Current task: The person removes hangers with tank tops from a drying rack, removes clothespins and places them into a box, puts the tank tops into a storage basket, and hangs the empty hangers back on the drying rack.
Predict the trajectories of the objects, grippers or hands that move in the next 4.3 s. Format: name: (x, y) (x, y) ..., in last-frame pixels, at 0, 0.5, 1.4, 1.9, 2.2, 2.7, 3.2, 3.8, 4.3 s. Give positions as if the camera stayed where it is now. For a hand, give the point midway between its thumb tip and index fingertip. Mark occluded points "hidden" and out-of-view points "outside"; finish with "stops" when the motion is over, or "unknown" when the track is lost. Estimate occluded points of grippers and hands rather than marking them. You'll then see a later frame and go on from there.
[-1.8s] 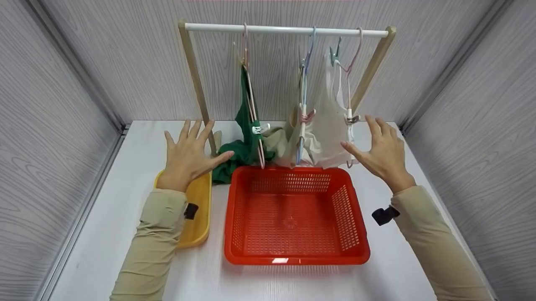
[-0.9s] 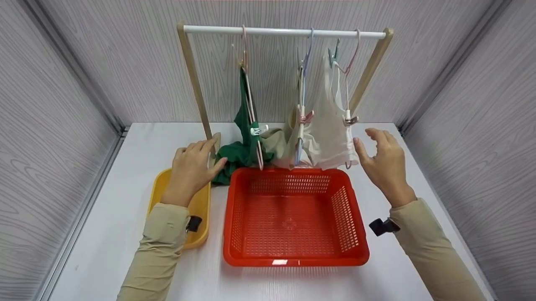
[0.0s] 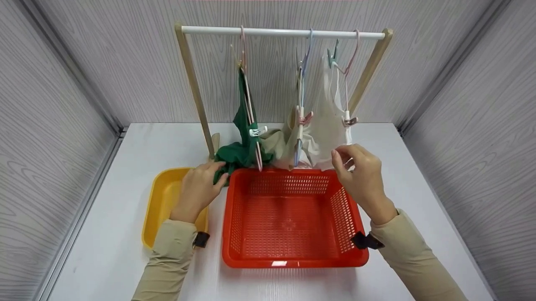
yellow clothespin: (241, 63) (241, 63) (241, 63) (241, 63) (241, 63) (241, 63) (241, 63) (240, 62) (229, 63)
white clothespin: (257, 131) (257, 131) (257, 131) (257, 131) (257, 131) (257, 131) (257, 131) (263, 131) (276, 126)
left hand: (224, 165) (226, 176) (229, 198) (228, 201) (224, 203) (222, 202) (222, 197) stops
right hand: (331, 149) (314, 154) (290, 159) (273, 157) (266, 152) (257, 145) (251, 141) (254, 135) (267, 133)

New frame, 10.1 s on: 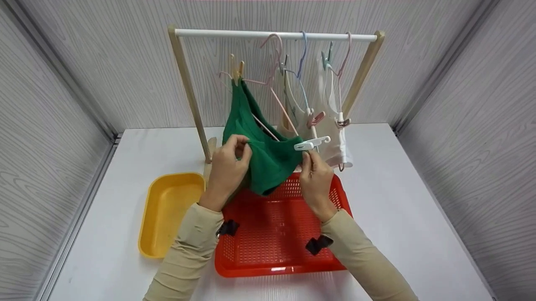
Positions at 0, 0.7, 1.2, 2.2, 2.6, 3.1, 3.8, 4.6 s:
green tank top: (262, 153) (264, 161) (262, 164) (263, 168) (262, 168) (262, 169) (266, 169) (264, 175)
pink hanger: (274, 99) (274, 102) (273, 103) (274, 106) (273, 107) (275, 108) (278, 108) (278, 111)
yellow clothespin: (237, 71) (239, 77) (239, 77) (235, 82) (233, 83) (234, 84) (237, 84) (238, 87)
white clothespin: (312, 144) (312, 146) (312, 146) (317, 149) (318, 150) (320, 151) stops
left hand: (245, 140) (252, 169) (239, 171) (217, 189) (217, 190) (219, 187) (236, 183) (258, 199)
right hand: (300, 149) (300, 151) (299, 151) (306, 155) (307, 157) stops

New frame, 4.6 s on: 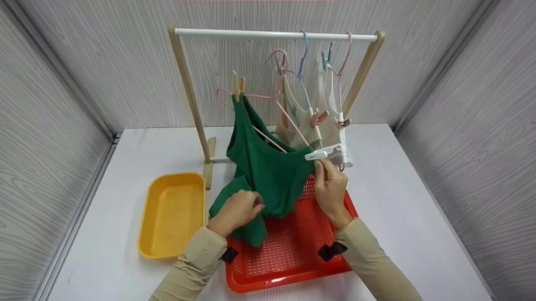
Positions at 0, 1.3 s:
left hand: (258, 199) (222, 183)

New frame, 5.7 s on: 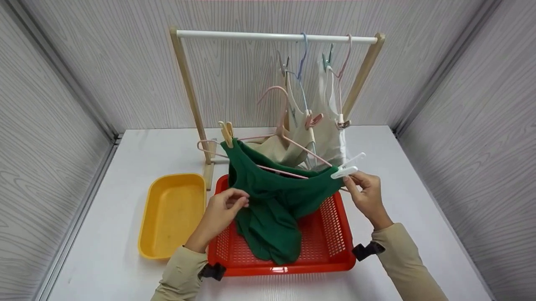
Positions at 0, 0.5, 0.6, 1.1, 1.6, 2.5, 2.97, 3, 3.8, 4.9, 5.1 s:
green tank top: (275, 202) (276, 209) (277, 210) (277, 214) stops
pink hanger: (281, 144) (282, 156) (282, 157) (283, 164) (281, 167) (279, 171) (283, 172) (283, 172) (285, 171) stops
yellow clothespin: (227, 134) (230, 153) (230, 154) (232, 165) (229, 170) (226, 176) (225, 175) (225, 175) (225, 177) (196, 169) (192, 171)
white clothespin: (347, 169) (352, 175) (352, 176) (351, 180) (350, 182) (347, 185) (346, 185) (346, 185) (349, 185) stops
left hand: (244, 194) (229, 187) (228, 186) (217, 175) (220, 167) (224, 166) (224, 165) (224, 165) (224, 167) (196, 162) (191, 165)
right hand: (339, 171) (343, 177) (343, 178) (343, 182) (342, 184) (340, 187) (338, 187) (338, 187) (341, 186) stops

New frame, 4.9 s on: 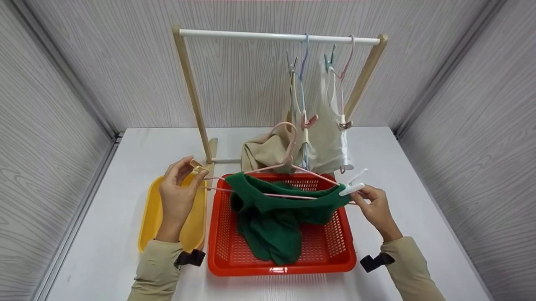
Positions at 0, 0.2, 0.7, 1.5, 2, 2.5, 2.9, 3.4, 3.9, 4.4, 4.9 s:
yellow clothespin: (198, 168) (193, 171) (186, 184) (196, 220) (195, 235) stops
left hand: (197, 161) (192, 164) (184, 177) (191, 215) (191, 224) (194, 215) (199, 208) (205, 202) (220, 199) (249, 197) (278, 201)

